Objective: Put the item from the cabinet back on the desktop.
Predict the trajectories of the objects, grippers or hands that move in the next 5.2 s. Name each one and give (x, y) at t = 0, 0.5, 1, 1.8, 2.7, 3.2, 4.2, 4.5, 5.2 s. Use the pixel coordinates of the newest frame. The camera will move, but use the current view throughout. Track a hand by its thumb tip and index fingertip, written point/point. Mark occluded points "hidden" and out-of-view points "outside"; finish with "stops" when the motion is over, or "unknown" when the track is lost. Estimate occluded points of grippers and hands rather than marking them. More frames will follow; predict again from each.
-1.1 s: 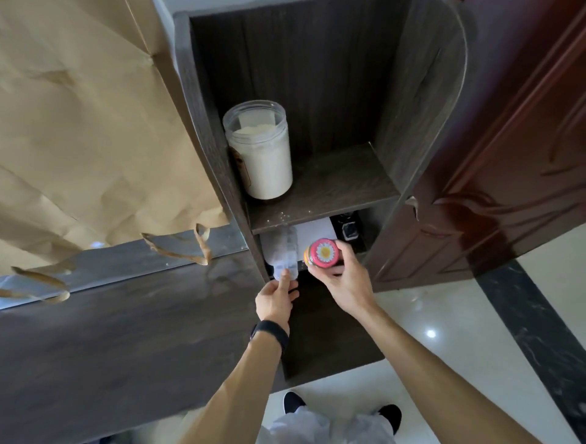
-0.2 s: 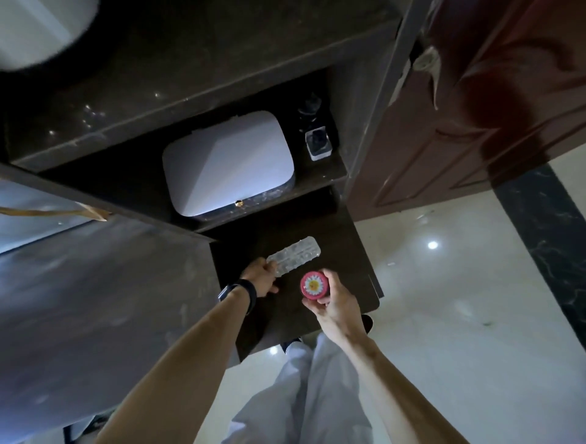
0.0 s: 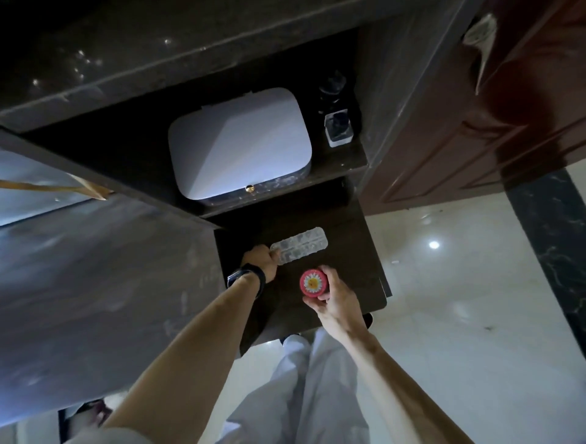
white jewelry box: (241, 146) (241, 146) (241, 146) (264, 244) (11, 304) (15, 297) (2, 260) stops
small clear bottle with black cap: (338, 127) (338, 127) (338, 127) (338, 127) (338, 127) (338, 127) (338, 127) (338, 127) (329, 153)
left hand: (277, 248)/(271, 259) (273, 244)/(264, 249) (193, 283)/(138, 222) (203, 284)/(191, 271) outside outside (71, 344)/(82, 298) (220, 304)/(231, 246) (276, 247)/(252, 191)
right hand: (302, 303)/(318, 272) (301, 310)/(319, 266) (290, 160)/(336, 155) (306, 281)/(324, 255) (67, 310)/(80, 265) (81, 315)/(84, 273) (115, 316)/(126, 308) (270, 246)/(276, 218) (340, 178)/(332, 135)

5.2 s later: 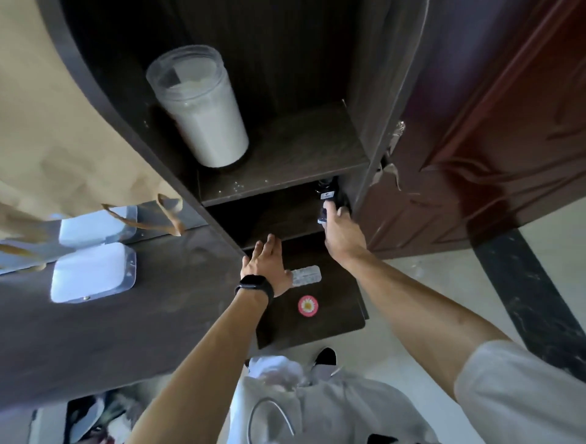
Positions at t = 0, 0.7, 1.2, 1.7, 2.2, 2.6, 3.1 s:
small clear bottle with black cap: (324, 215) (382, 261) (327, 286) (207, 296) (200, 289) (198, 286) (210, 242)
dark glass perfume bottle: (326, 189) (329, 187) (283, 275) (162, 314) (167, 300) (173, 293) (189, 239)
left hand: (290, 268)/(277, 235) (340, 195)/(306, 174) (299, 289)/(276, 270) (183, 323)/(159, 313) (164, 333)/(155, 304) (177, 341)/(175, 299) (193, 272)/(191, 238)
right hand: (330, 230)/(326, 206) (382, 267)/(390, 262) (322, 291)/(331, 286) (205, 302)/(207, 292) (210, 312)/(207, 287) (200, 318)/(194, 282) (204, 274)/(206, 239)

